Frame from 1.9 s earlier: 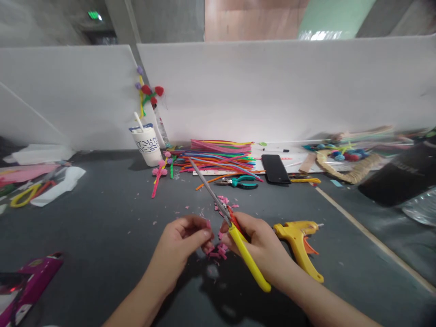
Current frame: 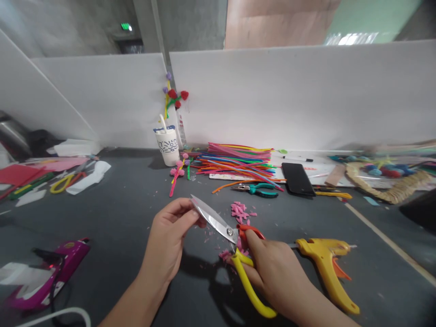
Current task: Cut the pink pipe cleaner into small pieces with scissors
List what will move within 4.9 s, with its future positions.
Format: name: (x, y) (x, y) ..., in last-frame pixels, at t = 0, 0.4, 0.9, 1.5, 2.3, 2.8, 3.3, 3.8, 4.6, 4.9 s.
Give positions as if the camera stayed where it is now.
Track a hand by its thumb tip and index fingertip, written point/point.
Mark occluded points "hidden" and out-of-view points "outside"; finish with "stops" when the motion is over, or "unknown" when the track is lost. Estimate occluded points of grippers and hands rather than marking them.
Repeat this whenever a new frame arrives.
yellow and red handled scissors: (234, 244) (233, 244) (246, 242) (259, 223) (244, 236) (240, 242) (257, 234) (251, 233) (237, 247) (237, 247)
short pink pipe cleaner piece: (196, 204) (196, 205) (212, 213) (246, 251) (212, 213) (201, 208) (241, 252) (234, 239) (203, 205) (201, 205)
left hand: (201, 211)/(202, 210) (199, 210)/(200, 207) (216, 218)/(215, 222) (247, 254)/(249, 257) (216, 215)/(216, 216) (204, 212)/(202, 216) (236, 253)/(242, 260) (238, 239)/(234, 240) (205, 210)/(207, 208) (205, 210)/(207, 209)
right hand: (233, 256)/(241, 243) (232, 254)/(242, 248) (238, 259)/(250, 258) (243, 240)/(247, 249) (238, 248)/(248, 249) (237, 251)/(244, 249) (243, 246)/(246, 250) (239, 247)/(247, 249) (232, 255)/(240, 252) (234, 258)/(241, 253)

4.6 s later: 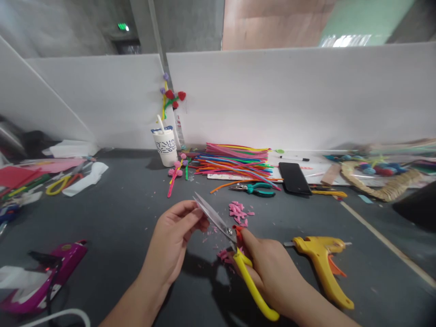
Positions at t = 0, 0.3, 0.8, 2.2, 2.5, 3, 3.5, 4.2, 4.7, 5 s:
yellow and red handled scissors: (235, 246) (234, 247) (234, 245) (239, 234) (268, 199) (270, 199) (256, 209) (246, 223) (253, 221) (254, 220)
left hand: (203, 210)/(205, 208) (202, 210)/(205, 209) (201, 210)/(203, 208) (228, 250)/(236, 256) (224, 230)/(223, 244) (221, 237)/(228, 235) (236, 239)/(237, 247) (237, 236)/(234, 231) (237, 239)/(234, 230) (220, 239)/(228, 235)
right hand: (230, 254)/(237, 251) (232, 257)/(239, 252) (233, 256)/(240, 253) (244, 250)/(247, 250) (257, 211)/(260, 217) (255, 210)/(264, 219) (246, 220)/(252, 226) (239, 239)/(242, 243) (246, 236)/(250, 238) (249, 236)/(253, 238)

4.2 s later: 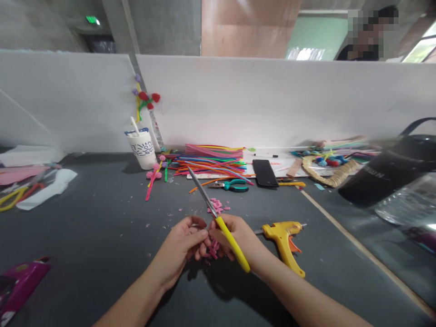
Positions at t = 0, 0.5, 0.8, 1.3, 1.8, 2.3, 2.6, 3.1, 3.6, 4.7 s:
yellow and red handled scissors: (217, 217) (223, 214) (224, 213) (213, 224) (220, 219) (212, 230) (237, 218) (232, 214) (225, 222) (217, 226)
short pink pipe cleaner piece: (208, 233) (210, 232) (214, 229) (209, 239) (196, 220) (169, 201) (204, 229) (214, 230) (213, 241) (183, 210)
left hand: (208, 230)/(207, 226) (209, 232)/(207, 225) (194, 235)/(202, 231) (205, 240)/(210, 245) (198, 222)/(197, 226) (170, 205)/(171, 205) (204, 228)/(204, 238) (198, 231)/(194, 247) (215, 239)/(215, 249) (187, 215)/(185, 215)
right hand: (210, 232)/(213, 236) (217, 229)/(220, 230) (219, 228)/(222, 229) (217, 241)/(216, 238) (213, 231)/(222, 234) (208, 242)/(217, 240) (213, 226)/(210, 230) (216, 226)/(219, 229) (212, 233)/(216, 236) (214, 239)/(215, 235)

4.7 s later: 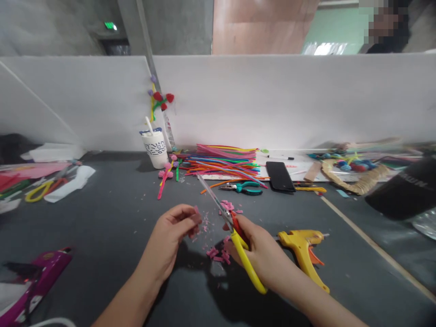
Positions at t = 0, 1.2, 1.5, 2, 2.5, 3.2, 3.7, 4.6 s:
yellow and red handled scissors: (232, 230) (218, 241) (218, 240) (219, 240) (218, 240) (225, 235) (241, 218) (222, 235)
short pink pipe cleaner piece: (198, 212) (178, 202) (178, 202) (178, 203) (177, 203) (180, 203) (228, 243) (186, 204)
left hand: (201, 217)/(199, 217) (181, 209)/(181, 209) (181, 209)/(183, 208) (181, 208)/(183, 206) (181, 207)/(182, 206) (183, 207)/(186, 207) (230, 245)/(230, 252) (188, 208)/(190, 206)
right hand: (228, 243)/(230, 239) (219, 252)/(228, 244) (219, 251)/(228, 244) (221, 251)/(228, 242) (222, 252)/(229, 245) (220, 246)/(230, 248) (225, 233)/(228, 239) (217, 248)/(226, 243)

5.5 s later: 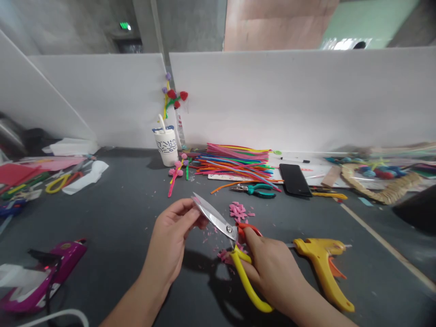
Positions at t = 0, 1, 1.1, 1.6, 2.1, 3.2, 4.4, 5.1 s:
yellow and red handled scissors: (234, 242) (243, 238) (251, 233) (256, 228) (243, 238) (234, 240) (233, 241) (257, 229)
short pink pipe cleaner piece: (197, 202) (201, 204) (215, 215) (243, 249) (209, 210) (196, 202) (195, 202) (227, 224)
left hand: (201, 207)/(204, 205) (205, 209)/(206, 209) (219, 220)/(221, 224) (245, 247)/(248, 253) (213, 215)/(213, 218) (200, 207)/(202, 205) (200, 206)/(201, 205) (230, 229)/(232, 235)
right hand: (230, 252)/(239, 239) (235, 246)/(246, 254) (240, 239)/(247, 250) (243, 243)/(250, 248) (233, 254)/(246, 253) (231, 253)/(240, 239) (230, 253)/(243, 249) (243, 235)/(241, 242)

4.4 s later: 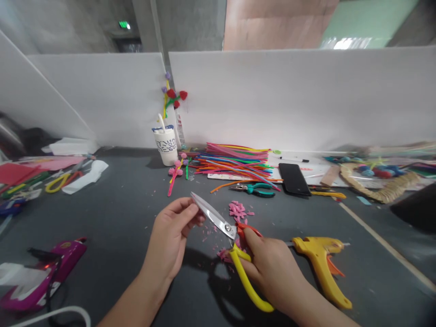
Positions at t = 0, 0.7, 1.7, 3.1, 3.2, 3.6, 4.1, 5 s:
yellow and red handled scissors: (232, 240) (256, 227) (243, 234) (234, 244) (234, 244) (234, 243) (259, 228) (268, 223)
short pink pipe cleaner piece: (194, 201) (226, 223) (208, 208) (195, 200) (195, 200) (195, 200) (227, 227) (246, 246)
left hand: (199, 205)/(200, 204) (229, 228)/(231, 234) (211, 212)/(211, 212) (199, 204)/(203, 203) (199, 204)/(203, 203) (199, 204)/(202, 204) (230, 230)/(232, 235) (243, 241)/(251, 258)
right hand: (229, 251)/(242, 247) (242, 234)/(240, 241) (235, 247)/(246, 243) (227, 256)/(238, 248) (227, 256)/(239, 251) (228, 254)/(242, 253) (243, 237)/(241, 240) (248, 238)/(253, 246)

